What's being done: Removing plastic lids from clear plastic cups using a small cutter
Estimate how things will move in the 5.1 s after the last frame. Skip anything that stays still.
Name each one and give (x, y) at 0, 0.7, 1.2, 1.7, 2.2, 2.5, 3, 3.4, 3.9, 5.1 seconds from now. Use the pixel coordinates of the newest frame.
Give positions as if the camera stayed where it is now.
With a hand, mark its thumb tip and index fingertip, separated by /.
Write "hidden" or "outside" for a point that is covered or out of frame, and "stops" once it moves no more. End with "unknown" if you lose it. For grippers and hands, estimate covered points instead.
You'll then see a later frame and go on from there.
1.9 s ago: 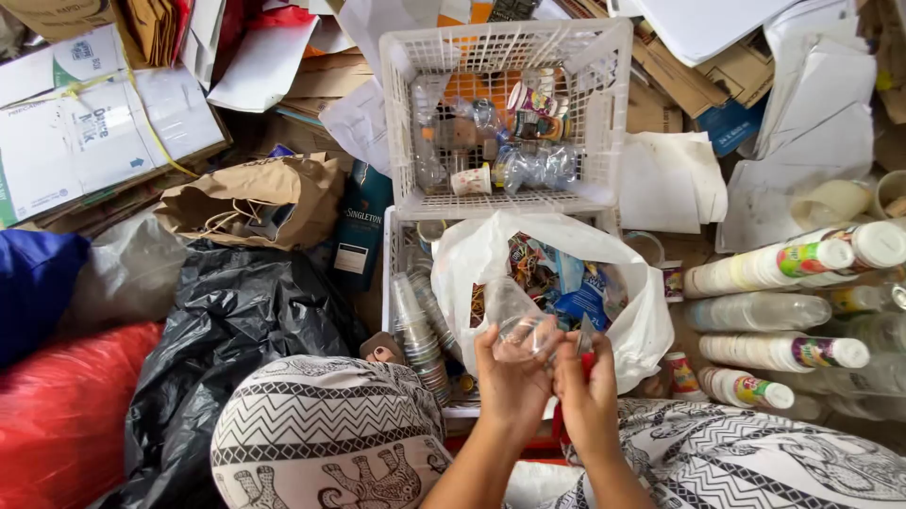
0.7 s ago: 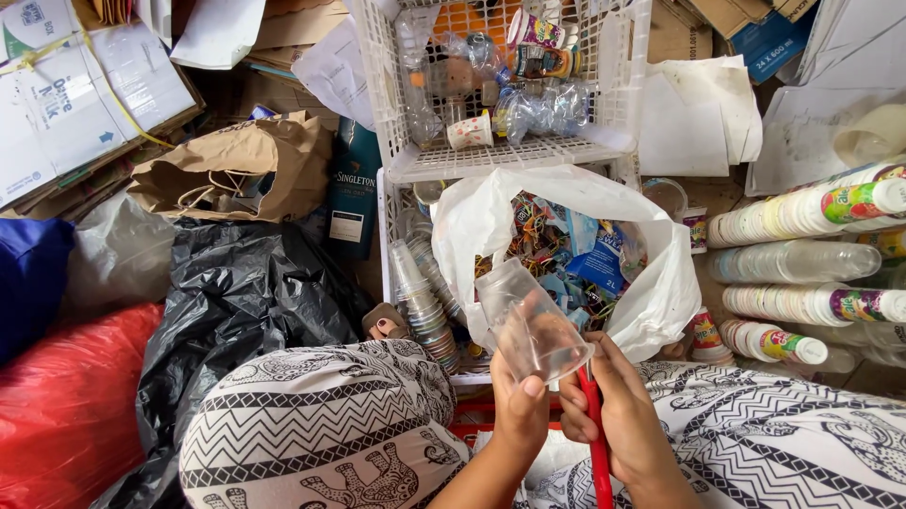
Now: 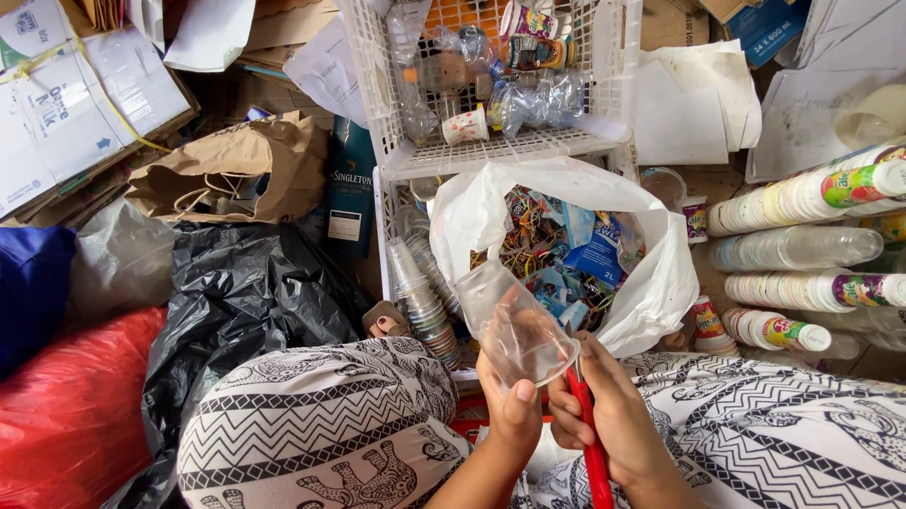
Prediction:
clear plastic cup: (514, 327) (512, 332) (512, 327) (511, 320) (520, 315) (520, 314) (518, 321) (509, 316) (536, 316) (521, 309)
red-handled cutter: (589, 427) (588, 431) (589, 429) (591, 425) (600, 432) stops
left hand: (529, 384)/(519, 310) (535, 392)/(513, 300) (529, 382)/(512, 301) (528, 370)/(508, 289) (546, 363)/(511, 284) (556, 361)/(513, 282) (563, 368)/(501, 290) (564, 358)/(490, 289) (555, 368)/(512, 287) (573, 349)/(492, 287)
right hand: (582, 351)/(562, 355) (581, 356)/(560, 348) (582, 355)/(563, 363) (585, 359)/(564, 365) (589, 355)/(573, 357) (591, 359)/(575, 361) (590, 356)/(575, 355) (584, 363)/(565, 365) (597, 353)/(585, 353) (585, 356)/(572, 359)

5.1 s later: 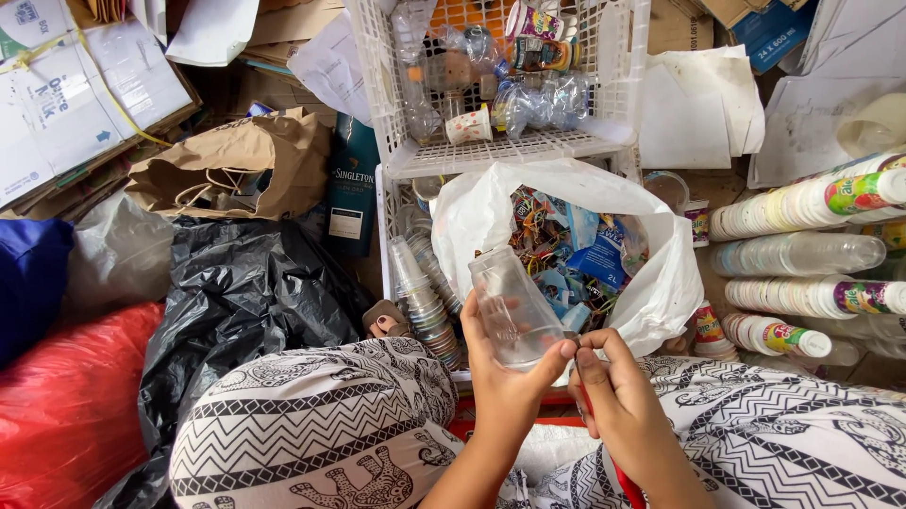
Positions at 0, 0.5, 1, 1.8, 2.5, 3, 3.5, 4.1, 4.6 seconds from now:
clear plastic cup: (517, 308) (526, 308) (521, 308) (516, 307) (526, 304) (522, 308) (523, 305) stops
left hand: (569, 347)/(488, 286) (556, 348)/(489, 280) (568, 341)/(471, 279) (559, 349)/(452, 282) (556, 350)/(476, 278) (564, 355)/(476, 279) (561, 347)/(473, 278) (557, 358)/(463, 280) (564, 354)/(497, 282)

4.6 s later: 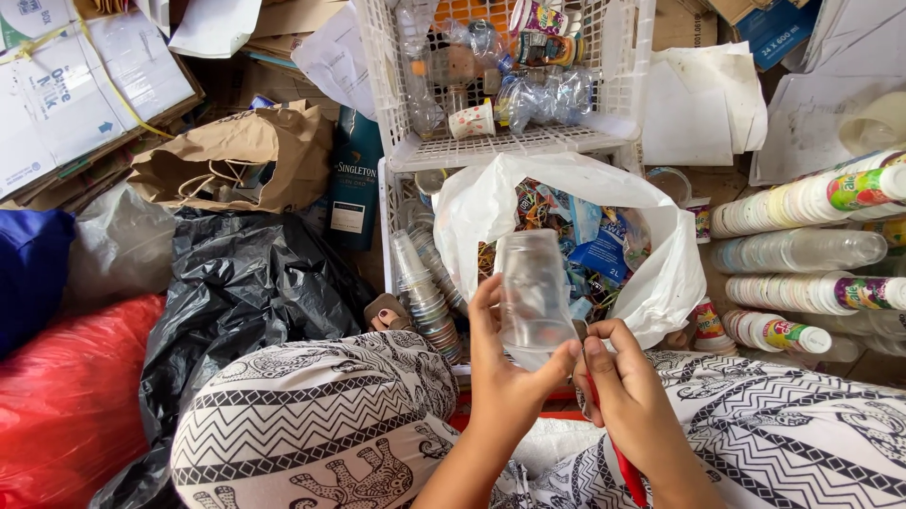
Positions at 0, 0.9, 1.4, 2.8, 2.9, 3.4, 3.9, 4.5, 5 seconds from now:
clear plastic cup: (537, 300) (526, 289) (528, 290) (535, 295) (532, 295) (533, 294) (581, 297) (563, 300) (560, 297)
red-handled cutter: (604, 413) (602, 413) (603, 410) (603, 409) (602, 413) (603, 407) (638, 401) hidden hidden
left hand: (570, 351)/(503, 277) (541, 339)/(482, 277) (543, 342)/(486, 277) (561, 346)/(496, 279) (558, 341)/(490, 278) (559, 342)/(493, 277) (605, 353)/(545, 283) (585, 354)/(534, 285) (584, 351)/(532, 282)
right hand: (590, 344)/(575, 343) (591, 343)/(576, 342) (594, 341)/(582, 338) (592, 340)/(577, 340) (591, 344)/(574, 348) (595, 340)/(580, 340) (626, 349)/(603, 337) (633, 354)/(610, 375) (629, 355)/(613, 386)

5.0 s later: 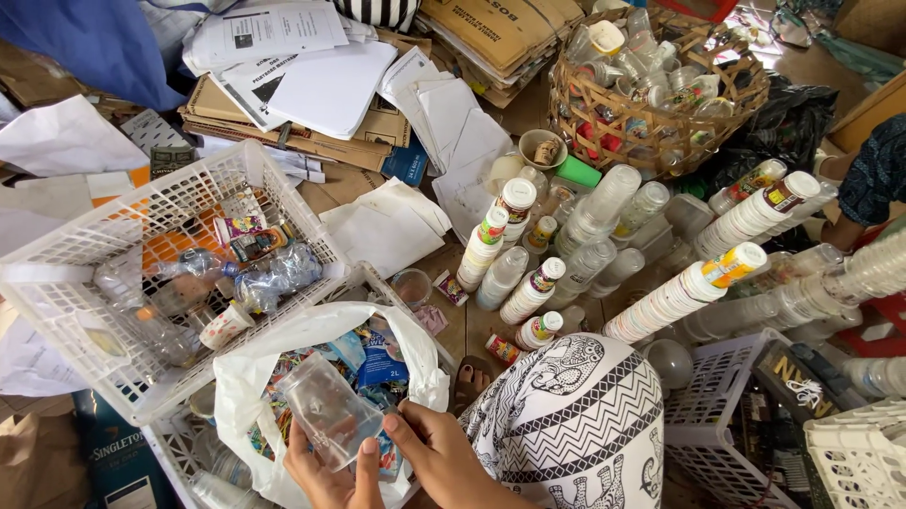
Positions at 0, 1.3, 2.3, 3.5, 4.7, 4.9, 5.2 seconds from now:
clear plastic cup: (328, 410) (290, 429) (322, 410) (348, 409) (306, 485) (299, 503) outside
red-handled cutter: hidden (405, 456) hidden (422, 473) (396, 477) (399, 461) (403, 450)
left hand: (372, 439)/(300, 415) (334, 443)/(284, 419) (337, 450)/(276, 423) (311, 431)/(317, 417) (336, 482)/(274, 463) (352, 486)/(245, 489) (384, 494)/outside
right hand: (387, 420)/(402, 450) (379, 440)/(375, 396) (381, 428)/(369, 398) (383, 432)/(372, 416) (390, 436)/(384, 428) (401, 438)/(391, 433) (397, 452)/(389, 453)

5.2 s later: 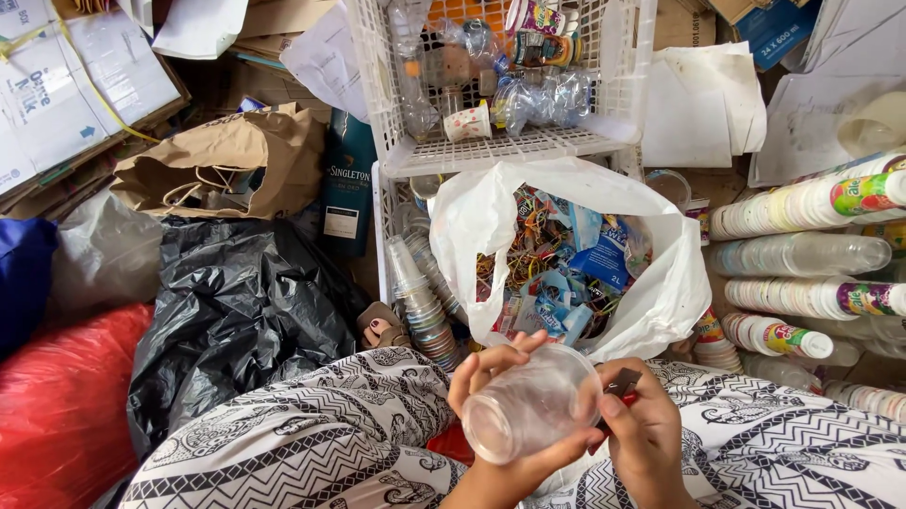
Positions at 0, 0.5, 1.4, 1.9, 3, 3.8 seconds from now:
clear plastic cup: (532, 403) (521, 395) (506, 373) (490, 342) (507, 341) (509, 339)
red-handled cutter: (613, 400) (600, 432) (622, 408) (600, 400) (591, 429) (593, 435)
left hand: (597, 438)/(473, 353) (563, 424)/(483, 330) (529, 413)/(481, 321) (480, 369)/(472, 304) (502, 369)/(489, 312) (517, 371)/(474, 313)
right hand: (608, 398)/(593, 390) (602, 410)/(592, 420) (644, 350)/(644, 312) (629, 349)/(597, 361) (577, 372)/(559, 380) (579, 374)/(560, 383)

